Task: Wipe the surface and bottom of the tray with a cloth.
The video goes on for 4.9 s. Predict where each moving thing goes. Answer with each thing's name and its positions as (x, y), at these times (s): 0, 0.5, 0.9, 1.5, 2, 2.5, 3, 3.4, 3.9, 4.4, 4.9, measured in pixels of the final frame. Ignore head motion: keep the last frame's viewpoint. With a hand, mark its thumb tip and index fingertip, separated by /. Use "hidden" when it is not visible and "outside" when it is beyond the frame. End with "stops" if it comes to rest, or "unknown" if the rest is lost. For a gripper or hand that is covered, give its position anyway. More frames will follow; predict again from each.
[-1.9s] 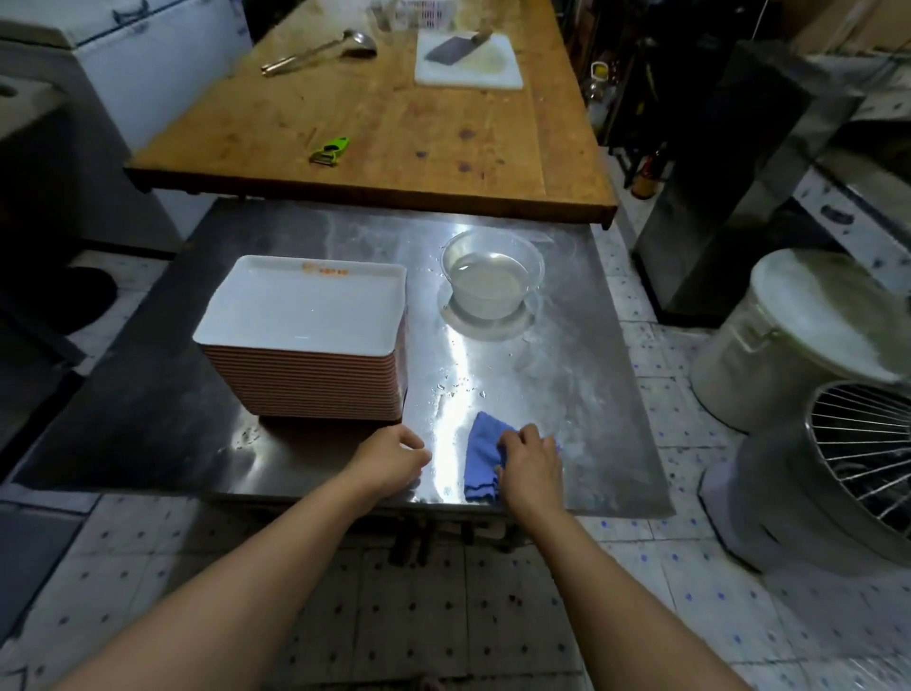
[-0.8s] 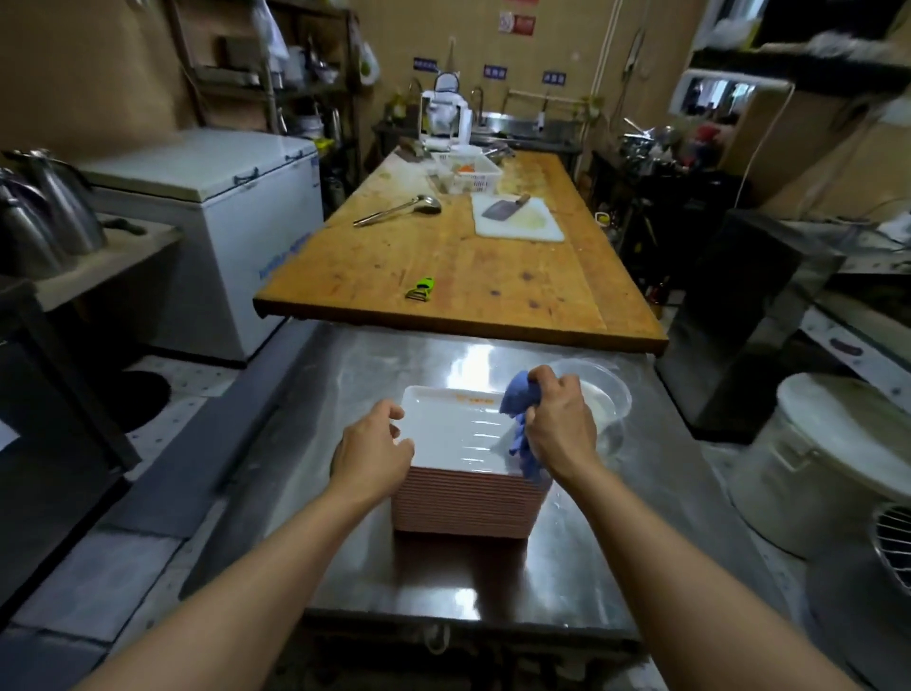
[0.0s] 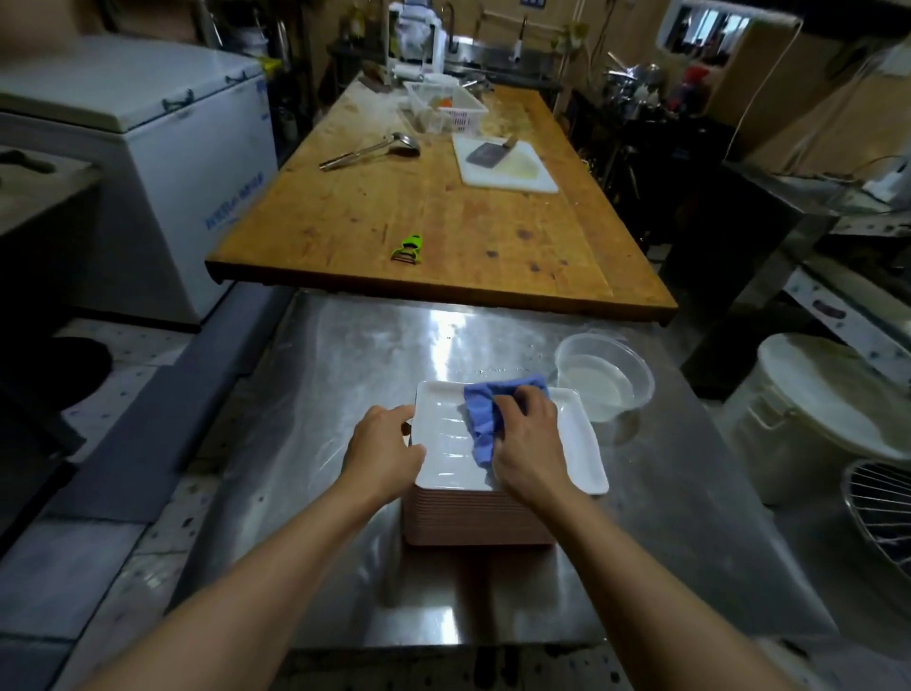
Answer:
blue cloth: (491, 410) (429, 434) (457, 463) (544, 416) (439, 426) (492, 478) (585, 490) (627, 471) (660, 420) (610, 254) (543, 268)
red and white rectangular tray: (505, 437) (505, 437) (505, 437) (505, 437) (505, 437) (505, 437) (505, 437) (503, 438) (532, 407) (559, 415) (502, 403)
left hand: (414, 446)/(430, 413) (408, 449)/(432, 417) (414, 451)/(421, 408) (410, 453)/(428, 409) (411, 446)/(424, 408) (399, 443)/(415, 406) (437, 439)/(437, 400) (500, 517)/(512, 508) (544, 393)/(534, 390) (534, 323)/(551, 334) (438, 341)/(459, 350)
right hand: (490, 432)/(498, 396) (442, 456)/(435, 453) (464, 485)/(466, 489) (535, 435)/(539, 414) (439, 433)/(423, 425) (521, 504)/(491, 478) (628, 502)/(594, 484) (642, 485)/(620, 462) (688, 419)/(664, 391) (616, 277)/(602, 223) (574, 261)/(557, 228)

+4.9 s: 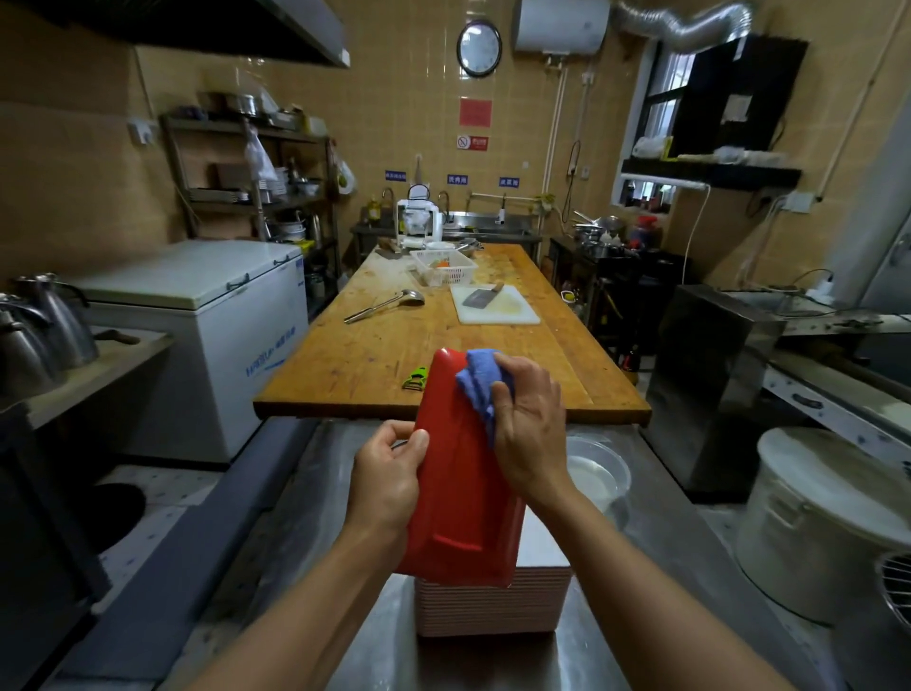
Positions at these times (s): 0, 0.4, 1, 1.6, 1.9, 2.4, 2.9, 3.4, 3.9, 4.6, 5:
blue cloth: (481, 383) (461, 378) (504, 446) (550, 408) (567, 417) (531, 376) (502, 434) (437, 395) (467, 427) (415, 480) (423, 492)
red and white rectangular tray: (467, 470) (435, 445) (443, 423) (475, 405) (480, 423) (471, 412) (468, 414) (454, 420) (394, 431) (312, 525) (313, 583)
left hand: (423, 431)/(435, 435) (382, 414)/(387, 420) (396, 410)/(417, 407) (420, 341)/(371, 320) (453, 355)/(438, 348) (433, 374)/(422, 371) (435, 396)/(421, 393) (411, 398)/(403, 394) (363, 413)/(350, 405) (308, 558)/(293, 542) (308, 612)/(315, 627)
right hand: (494, 378)/(490, 360) (468, 383)/(473, 350) (501, 442)/(516, 418) (547, 399)/(540, 376) (566, 414)/(545, 388) (544, 385)/(531, 360) (499, 463)/(494, 414) (428, 411)/(423, 365) (472, 445)/(464, 455) (426, 481)/(410, 475) (437, 495)/(421, 496)

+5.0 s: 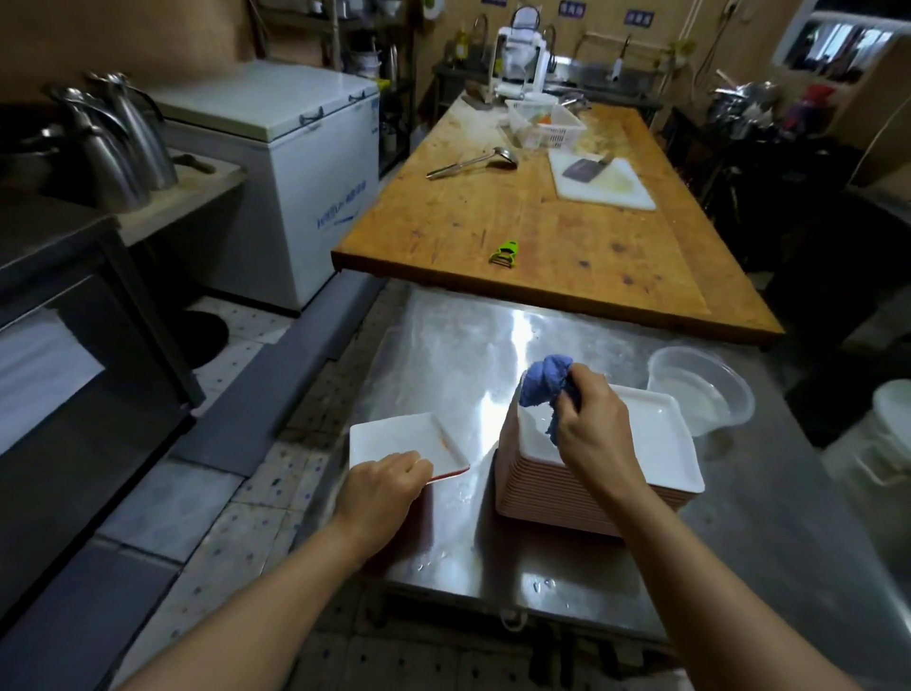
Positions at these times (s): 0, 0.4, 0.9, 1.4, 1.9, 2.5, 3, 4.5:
blue cloth: (547, 385) (566, 395) (597, 406) (542, 435) (553, 388) (658, 431) (574, 453) (648, 474)
red and white rectangular tray: (407, 450) (407, 461) (404, 469) (404, 455) stops
left hand: (404, 477)/(409, 492) (413, 532)/(407, 513) (457, 506)/(437, 473) (499, 429)/(511, 399) (519, 427)/(513, 403) (510, 432)/(515, 409) (524, 429)/(520, 409) (508, 429)/(514, 410)
right hand: (561, 390)/(546, 389) (580, 398)/(559, 390) (615, 411)/(604, 395) (542, 469)/(541, 467) (550, 416)/(548, 396) (660, 448)/(660, 438) (563, 487)/(554, 468) (654, 487)/(652, 478)

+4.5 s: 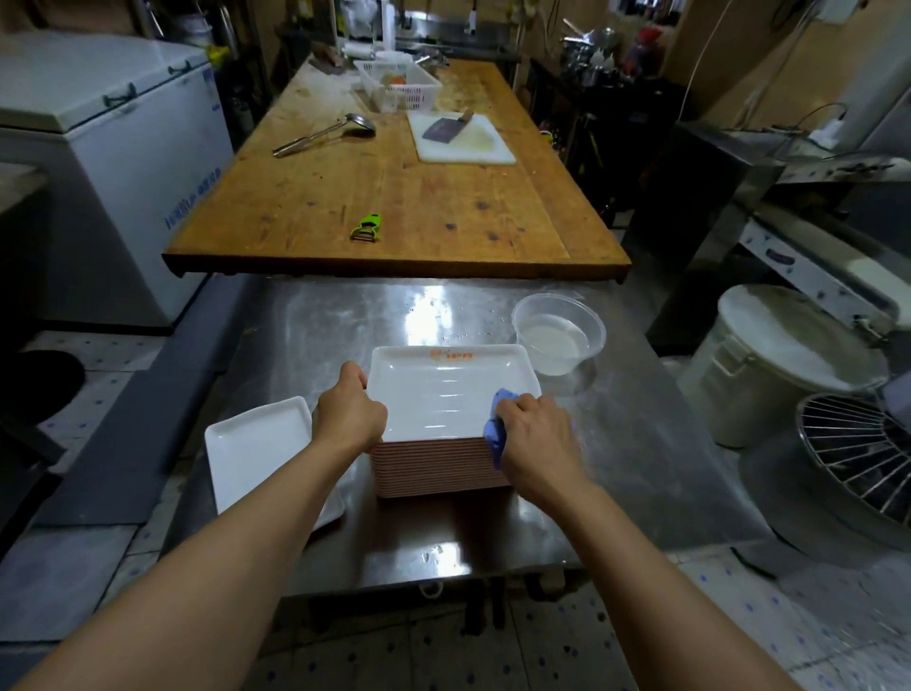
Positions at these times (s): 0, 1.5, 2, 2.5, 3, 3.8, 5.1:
blue cloth: (500, 423) (597, 394) (597, 297) (498, 256) (600, 282) (669, 399) (676, 321)
red and white rectangular tray: (453, 392) (486, 371) (489, 372) (473, 410) (523, 380) (589, 311) (551, 340)
left hand: (361, 412)/(364, 390) (476, 362)/(468, 362) (436, 333)/(452, 349) (424, 331)/(442, 354) (447, 325)/(475, 338) (513, 287)/(535, 294) (525, 264)/(500, 256)
right hand: (506, 434)/(504, 426) (628, 397)/(610, 368) (625, 317)/(610, 270) (476, 255)/(480, 204) (615, 256)/(611, 222) (631, 385)/(691, 342) (687, 359)/(667, 285)

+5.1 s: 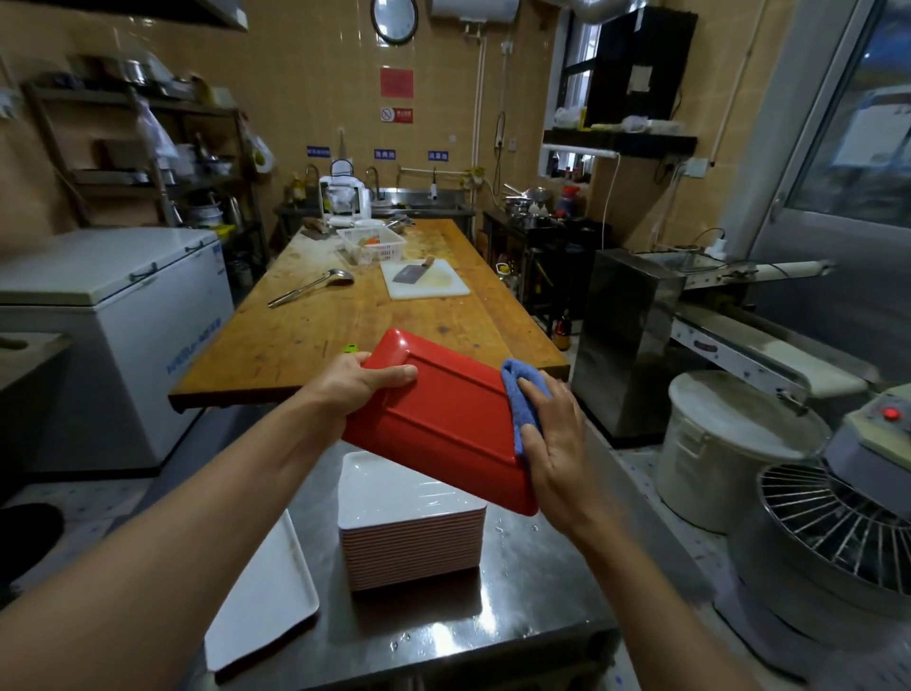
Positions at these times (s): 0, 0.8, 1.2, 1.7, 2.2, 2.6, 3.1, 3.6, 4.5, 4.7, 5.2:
blue cloth: (521, 399) (406, 420) (426, 424) (366, 472) (354, 485) (370, 485) (385, 486) (399, 488) (376, 457) (373, 459) (445, 457)
red and white rectangular tray: (448, 420) (398, 416) (343, 430) (223, 452) (250, 571) (263, 582) (259, 593) (255, 581) (247, 571) stops
left hand: (421, 373)/(410, 370) (349, 383)/(344, 390) (289, 404)/(283, 407) (190, 438)/(159, 434) (257, 603)/(255, 589) (263, 663)/(269, 628) (280, 687)/(270, 642) (293, 635)/(276, 598) (342, 517)/(342, 480) (338, 520)/(340, 482) (334, 516)/(340, 481)
right hand: (525, 421)/(517, 378) (363, 448)/(376, 398) (424, 427)/(431, 393) (362, 456)/(355, 438) (351, 472)/(347, 452) (370, 469)/(364, 451) (386, 471)/(381, 451) (403, 467)/(398, 452) (358, 490)/(348, 458) (367, 473)/(367, 472) (444, 457)/(446, 455)

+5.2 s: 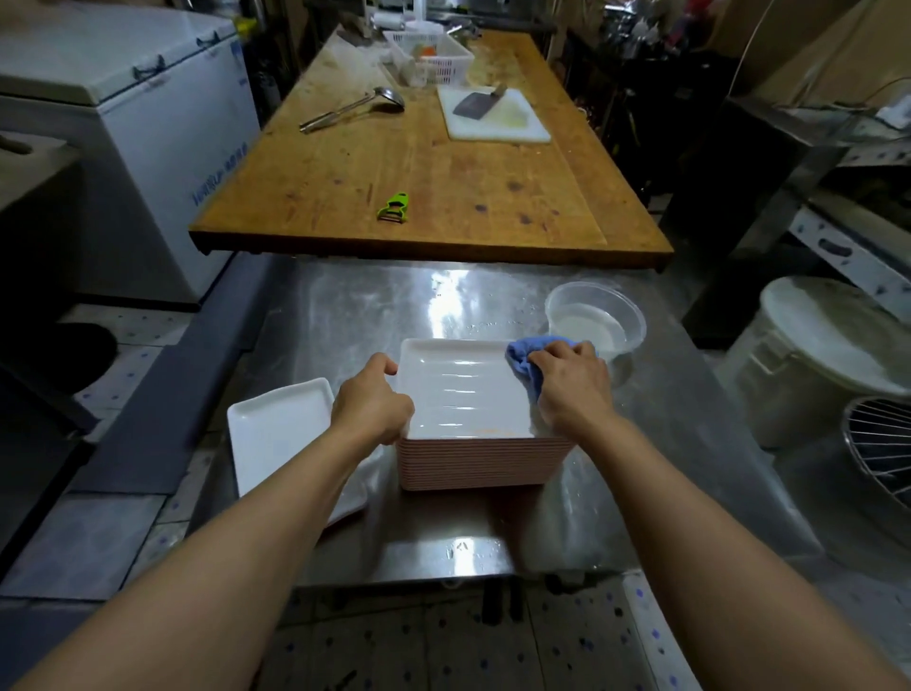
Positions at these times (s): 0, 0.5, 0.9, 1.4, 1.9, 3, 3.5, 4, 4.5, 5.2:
blue cloth: (532, 360) (459, 426) (430, 387) (432, 398) (455, 376) (594, 431) (628, 450) (656, 367) (617, 204) (627, 279)
red and white rectangular tray: (481, 389) (481, 389) (487, 371) (492, 377) (493, 386) (491, 390) (492, 391) (545, 334) (575, 416) (531, 284)
left hand: (392, 416)/(398, 373) (401, 418)/(407, 381) (400, 425)/(405, 374) (405, 395)/(404, 369) (400, 399)/(399, 375) (427, 387)/(405, 358) (499, 426)/(503, 423) (525, 304)/(510, 315) (538, 298)/(551, 325) (444, 241)/(461, 252)
right hand: (533, 362)/(533, 357) (463, 433)/(458, 431) (422, 412)/(419, 375) (436, 434)/(430, 381) (452, 409)/(459, 359) (612, 430)/(602, 427) (661, 442)/(631, 419) (693, 359)/(673, 327) (610, 243)/(623, 190) (615, 274)/(643, 259)

